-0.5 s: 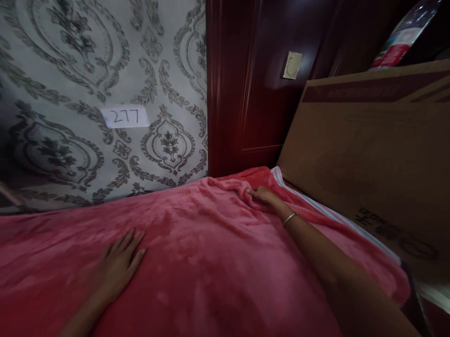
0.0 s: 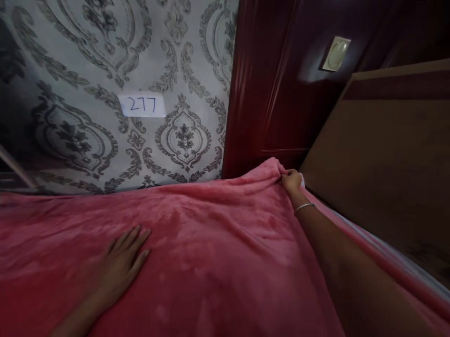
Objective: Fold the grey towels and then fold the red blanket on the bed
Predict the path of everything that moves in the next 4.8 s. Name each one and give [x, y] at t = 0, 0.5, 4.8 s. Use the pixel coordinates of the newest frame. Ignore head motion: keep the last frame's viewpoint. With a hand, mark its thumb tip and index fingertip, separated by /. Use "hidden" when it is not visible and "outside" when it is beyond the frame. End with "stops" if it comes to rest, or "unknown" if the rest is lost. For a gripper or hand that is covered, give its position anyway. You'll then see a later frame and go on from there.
red plush blanket: [179, 276] [184, 273] outside
right hand: [285, 175]/[285, 172] [270, 178]/[268, 171] unknown

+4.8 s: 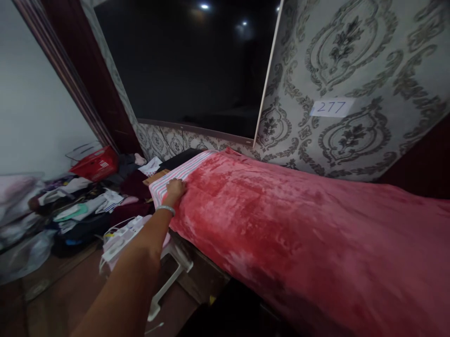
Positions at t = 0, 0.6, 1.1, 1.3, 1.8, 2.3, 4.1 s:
red plush blanket: [306, 234] [321, 234] [322, 240] [316, 236] [313, 243] stops
left hand: [184, 182]/[182, 184] [185, 179]/[180, 180] [179, 183]/[171, 184] [182, 182]/[174, 178] [211, 185]/[209, 176] [263, 207]/[261, 191] [261, 206]/[267, 192]

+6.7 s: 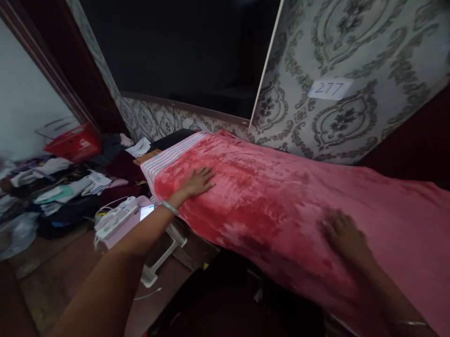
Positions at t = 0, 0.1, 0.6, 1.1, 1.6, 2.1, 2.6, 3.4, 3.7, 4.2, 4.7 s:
left hand: [213, 183]/[213, 173] [214, 185]/[214, 175] [215, 182]/[213, 173] [298, 227]/[296, 209] [248, 197]/[245, 184] [235, 189]/[231, 177] [235, 189]/[231, 178] [234, 187]/[231, 177] [242, 185]/[236, 175] [303, 231]/[305, 215] [219, 178]/[215, 169]
right hand: [320, 223]/[320, 210] [311, 225]/[310, 212] [302, 224]/[303, 212] [302, 223]/[304, 210] [324, 225]/[323, 212] [364, 244]/[367, 232] [295, 215]/[298, 204] [374, 244]/[378, 233] [433, 267]/[443, 262] [334, 231]/[336, 220] [333, 232]/[334, 221]

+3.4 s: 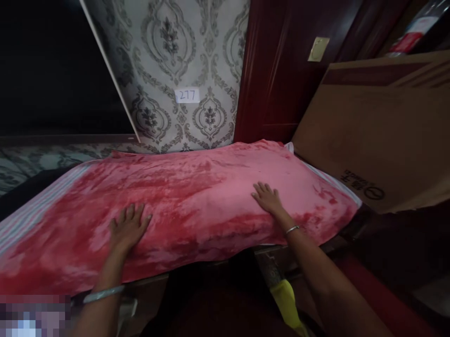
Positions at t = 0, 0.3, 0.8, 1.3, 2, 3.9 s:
red plush blanket: [195, 206] [195, 206] [195, 206] [195, 206] [195, 206] [204, 211]
left hand: [147, 216]/[141, 206] [153, 208]/[145, 201] [216, 214]/[216, 201] [125, 216]/[117, 208] [224, 230]/[222, 211] [48, 232]/[43, 230]
right hand: [254, 194]/[254, 186] [274, 190]/[277, 184] [235, 200]/[235, 191] [235, 201]/[235, 193] [235, 201]/[235, 192] [237, 208]/[234, 198]

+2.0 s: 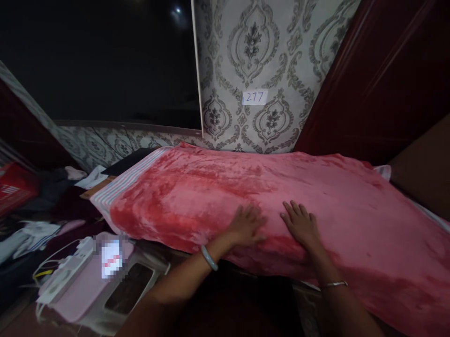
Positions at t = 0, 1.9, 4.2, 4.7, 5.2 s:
red plush blanket: [252, 208] [244, 212] [242, 207] [238, 204] [238, 202]
left hand: [265, 240]/[266, 218] [139, 188]/[136, 185] [126, 174]/[129, 175] [122, 170]/[124, 171] [121, 171]/[123, 173]
right hand: [283, 213]/[284, 204] [283, 222]/[281, 210] [279, 208]/[279, 202] [244, 198]/[242, 196] [250, 192]/[248, 195]

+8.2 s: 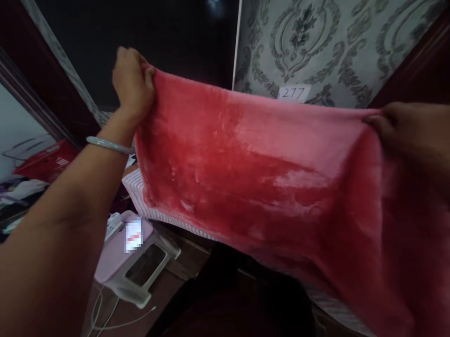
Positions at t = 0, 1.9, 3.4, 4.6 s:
red plush blanket: [295, 187] [261, 189] [262, 200] [260, 196]
left hand: [152, 74]/[149, 66] [176, 162]/[174, 164] [189, 173]/[193, 163] [231, 187]/[228, 178]

